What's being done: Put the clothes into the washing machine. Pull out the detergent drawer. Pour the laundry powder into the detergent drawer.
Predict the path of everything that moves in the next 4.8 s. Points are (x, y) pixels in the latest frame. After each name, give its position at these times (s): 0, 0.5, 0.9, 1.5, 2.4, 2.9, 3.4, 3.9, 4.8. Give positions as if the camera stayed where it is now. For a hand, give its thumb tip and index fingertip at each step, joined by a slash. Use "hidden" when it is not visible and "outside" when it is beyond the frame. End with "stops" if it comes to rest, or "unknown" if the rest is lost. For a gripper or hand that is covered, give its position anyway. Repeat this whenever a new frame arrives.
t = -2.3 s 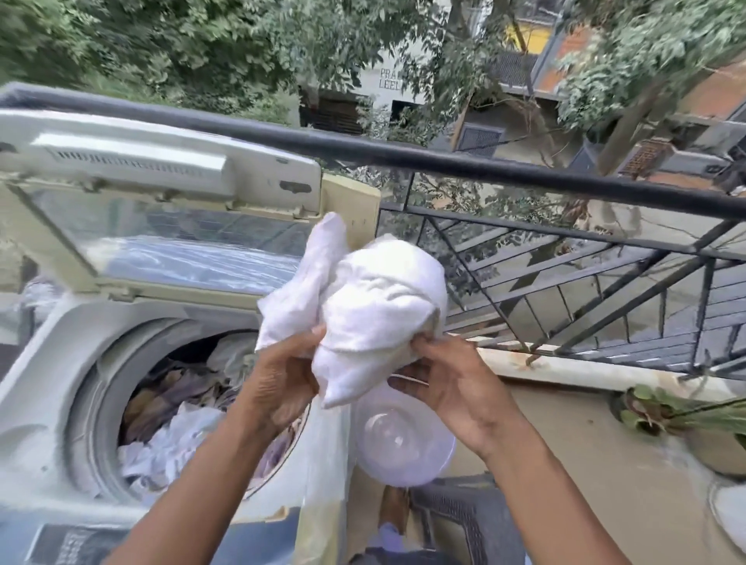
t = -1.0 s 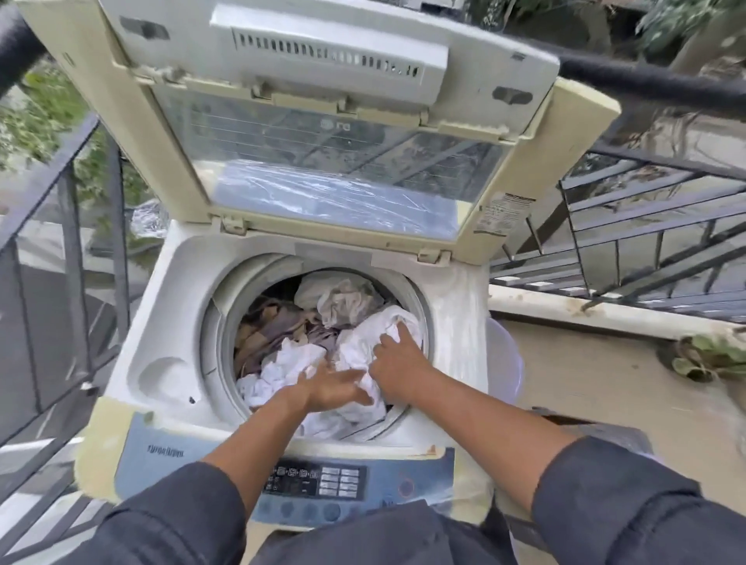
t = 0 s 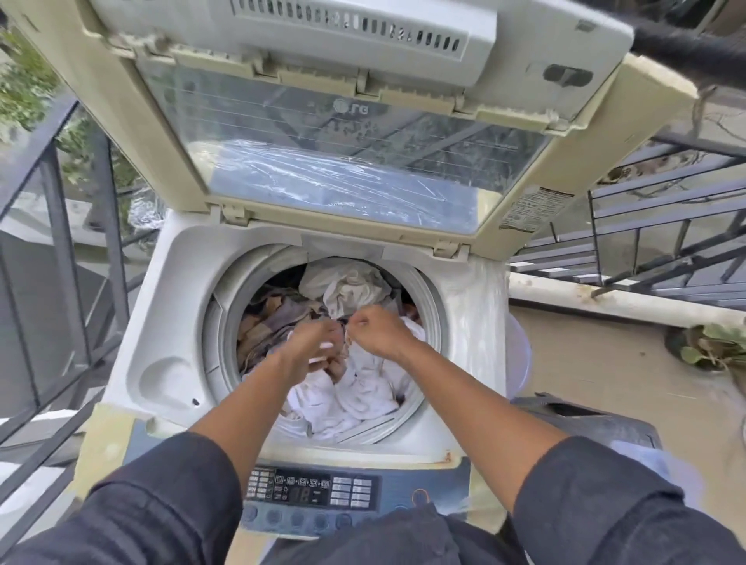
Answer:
gray detergent drawer: (343, 248) (335, 246) (338, 248) (346, 249) (340, 263) (339, 261) (332, 256) stops
clear plastic detergent tub: (656, 468) (656, 468) (656, 468) (656, 468) (656, 468) (656, 468) (656, 468) (656, 468) (679, 486)
left hand: (338, 327)/(346, 331) (305, 233)/(328, 246) (305, 233)/(329, 248) (322, 234)/(338, 252) (320, 266)/(331, 285) (323, 273)/(330, 288) (349, 315)/(360, 315) (536, 345)/(540, 341) (699, 477)/(689, 473)
right hand: (349, 325)/(351, 333) (363, 255)/(356, 256) (365, 253)/(356, 255) (365, 259)/(351, 261) (371, 273)/(360, 285) (369, 277)/(362, 284) (418, 298)/(402, 305) (598, 371)/(580, 368) (661, 498)/(714, 511)

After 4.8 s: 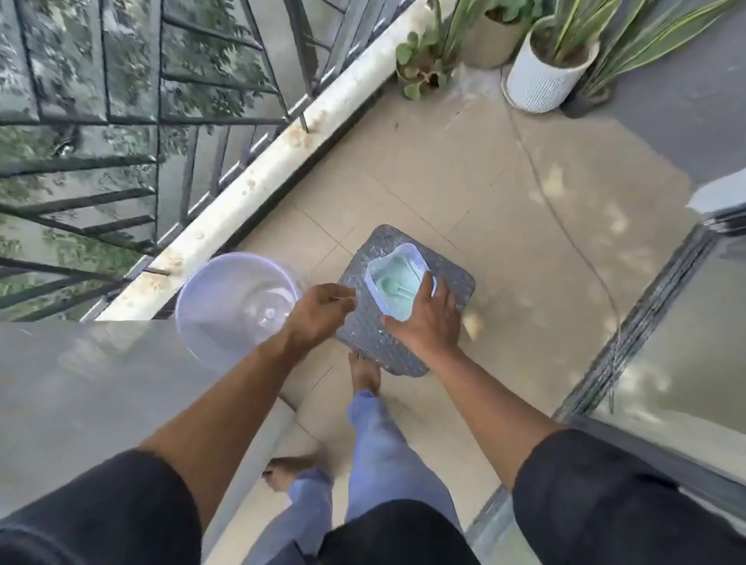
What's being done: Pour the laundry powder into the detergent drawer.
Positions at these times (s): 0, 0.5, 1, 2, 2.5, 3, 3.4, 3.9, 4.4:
clear plastic detergent tub: (399, 282) (397, 283) (349, 267) outside outside outside outside outside outside
green plastic scoop: (394, 287) (397, 287) (347, 276) outside outside outside outside outside outside
left hand: (350, 301)/(354, 296) (364, 297)/(363, 293) (309, 256)/(303, 262) outside outside outside outside outside outside
right hand: (380, 320)/(428, 275) (385, 323)/(435, 280) (353, 319)/(393, 246) outside outside outside outside outside outside

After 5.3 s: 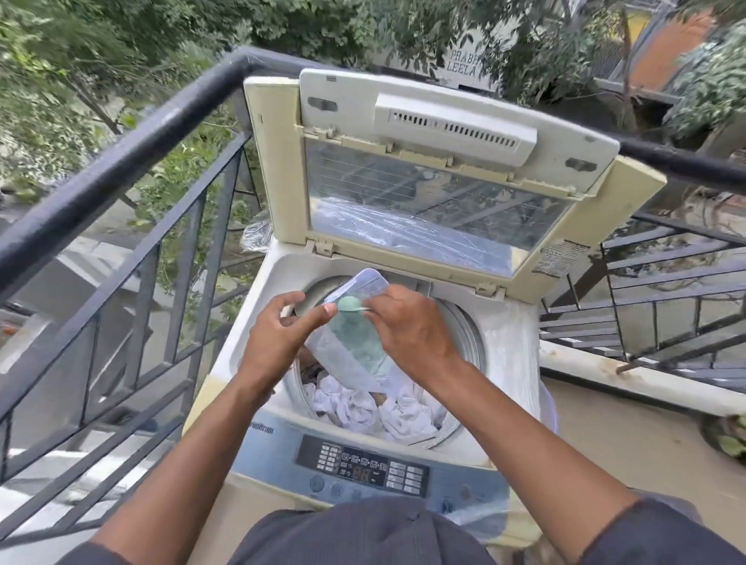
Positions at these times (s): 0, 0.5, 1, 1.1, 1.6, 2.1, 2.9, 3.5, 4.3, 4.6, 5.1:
clear plastic detergent tub: (352, 331) (348, 326) (351, 320) (349, 321) (352, 320) (348, 319) (342, 320) (344, 318) (350, 322) (351, 323) (356, 323)
green plastic scoop: (352, 305) (363, 324) (367, 326) (365, 335) (366, 351) (374, 328) (395, 283) (385, 279) (408, 286) (416, 288) (422, 285)
left hand: (333, 307)/(310, 296) (328, 298)/(300, 283) (330, 294)/(303, 278) (333, 294)/(301, 280) (335, 299)/(300, 280) (321, 302)/(292, 299) (322, 304)/(291, 312) (321, 303)/(292, 311) (328, 306)/(297, 312) stops
right hand: (367, 307)/(371, 310) (402, 338)/(390, 340) (404, 341)/(387, 341) (397, 349)/(382, 345) (373, 347)/(372, 341) (405, 328)/(401, 324) (420, 294)/(418, 289) (403, 278)/(407, 288) (423, 286)/(420, 282) (434, 293)/(429, 295) (440, 298)/(435, 302)

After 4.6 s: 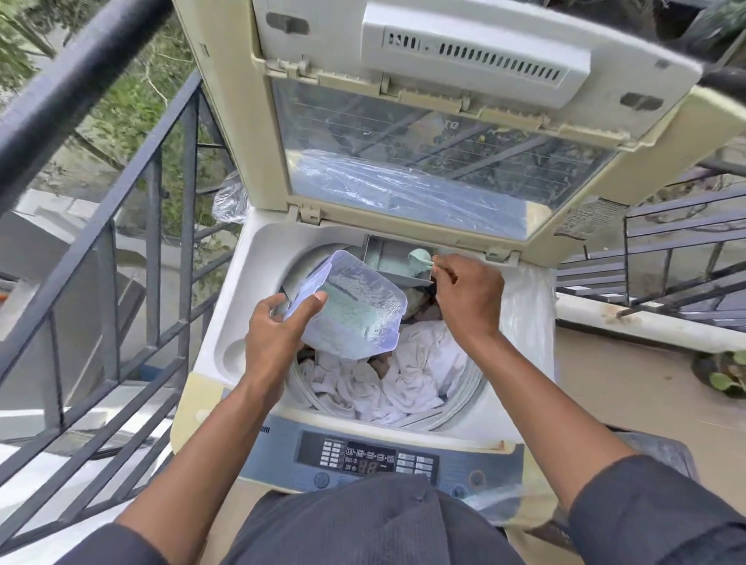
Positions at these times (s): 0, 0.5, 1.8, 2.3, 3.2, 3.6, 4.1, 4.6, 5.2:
clear plastic detergent tub: (347, 305) (355, 306) (352, 324) (351, 311) (347, 304) (351, 309) (346, 308) (352, 315) (353, 327)
green plastic scoop: (421, 261) (429, 258) (374, 349) (386, 304) (414, 256) (432, 257) (395, 253) (380, 300) (367, 348)
left hand: (323, 294)/(289, 294) (326, 295)/(292, 293) (337, 300)/(298, 275) (331, 297)/(286, 284) (329, 295)/(283, 284) (331, 299)/(287, 286) (326, 297)/(283, 287) (319, 301)/(303, 298) (305, 311)/(315, 310)
right hand: (442, 266)/(436, 268) (448, 272)/(443, 276) (383, 335)/(379, 333) (420, 308)/(419, 305) (434, 259)/(429, 255) (449, 270)/(442, 260) (421, 266)/(411, 262) (413, 295)/(409, 288) (406, 319)/(409, 290)

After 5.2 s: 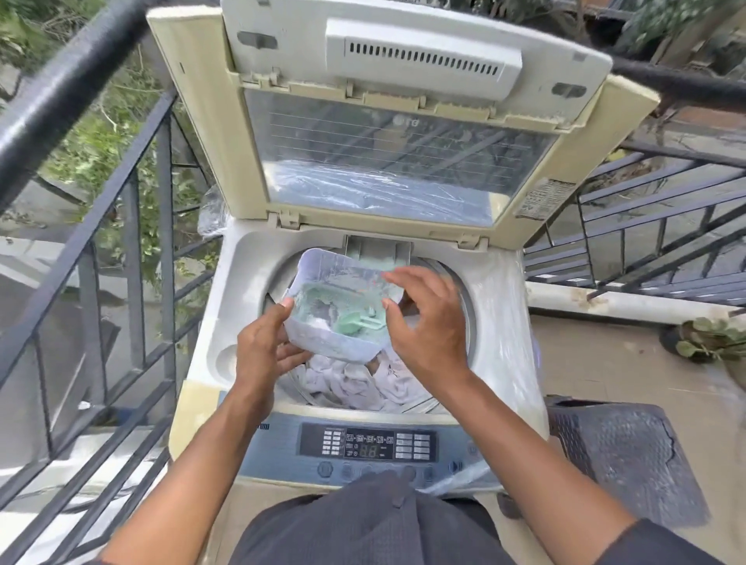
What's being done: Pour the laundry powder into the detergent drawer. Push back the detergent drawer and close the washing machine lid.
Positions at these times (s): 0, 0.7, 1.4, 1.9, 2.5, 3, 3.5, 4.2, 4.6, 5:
clear plastic detergent tub: (340, 306) (471, 289) (688, 355) (689, 435) (648, 466) (678, 458) (670, 465) stops
green plastic scoop: (356, 322) (562, 330) outside outside (712, 470) outside outside hidden hidden hidden
left hand: (293, 303)/(302, 306) (438, 277)/(441, 284) (726, 375)/(696, 334) (738, 439)/(703, 408) (693, 467)/(681, 450) (694, 424)/(687, 408) (631, 335)/(640, 328) (378, 279)/(388, 283) (346, 281)/(350, 281) (349, 269)/(356, 271)
right hand: (390, 303)/(389, 276) (491, 335)/(546, 283) (745, 381)/outside (725, 453)/outside (679, 476)/(691, 486) (731, 451)/outside (673, 345)/(671, 336) (427, 286)/(425, 283) (394, 287)/(394, 286) (392, 273)/(390, 277)

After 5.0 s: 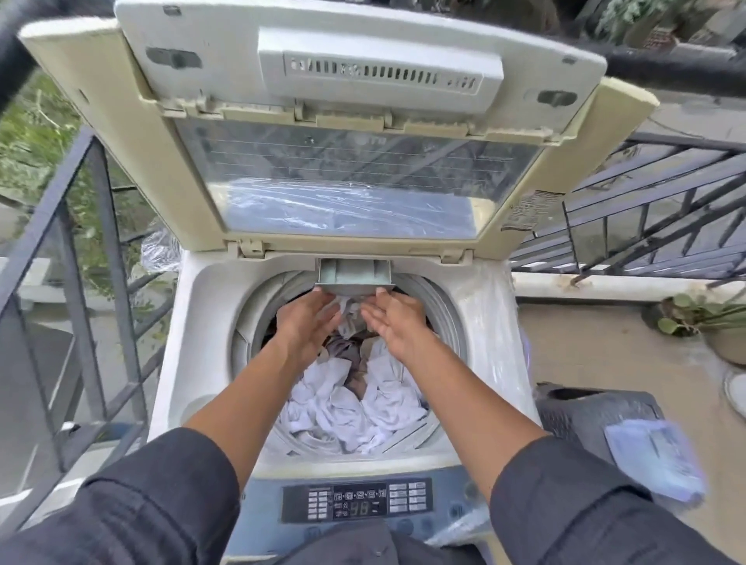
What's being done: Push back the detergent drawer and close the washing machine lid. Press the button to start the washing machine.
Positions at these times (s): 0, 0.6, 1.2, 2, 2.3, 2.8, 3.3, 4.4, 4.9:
folding washing machine lid: (353, 140) (353, 140) (353, 140) (363, 139) (358, 157) (351, 245) (353, 350) (351, 417) (351, 417)
left hand: (324, 295)/(333, 296) (323, 266)/(331, 275) (333, 277)/(335, 286) (361, 45)/outside (366, 101)/(332, 69) (376, 342)/(335, 308) (356, 486)/(337, 457) (355, 506)/(357, 476) (376, 505)/(409, 507)
right hand: (373, 295)/(370, 298) (375, 270)/(374, 277) (371, 271)/(373, 284) (415, 43)/(434, 9) (420, 102)/(451, 78) (414, 333)/(425, 303) (388, 473)/(398, 459) (401, 515)/(406, 465) (451, 541)/(483, 493)

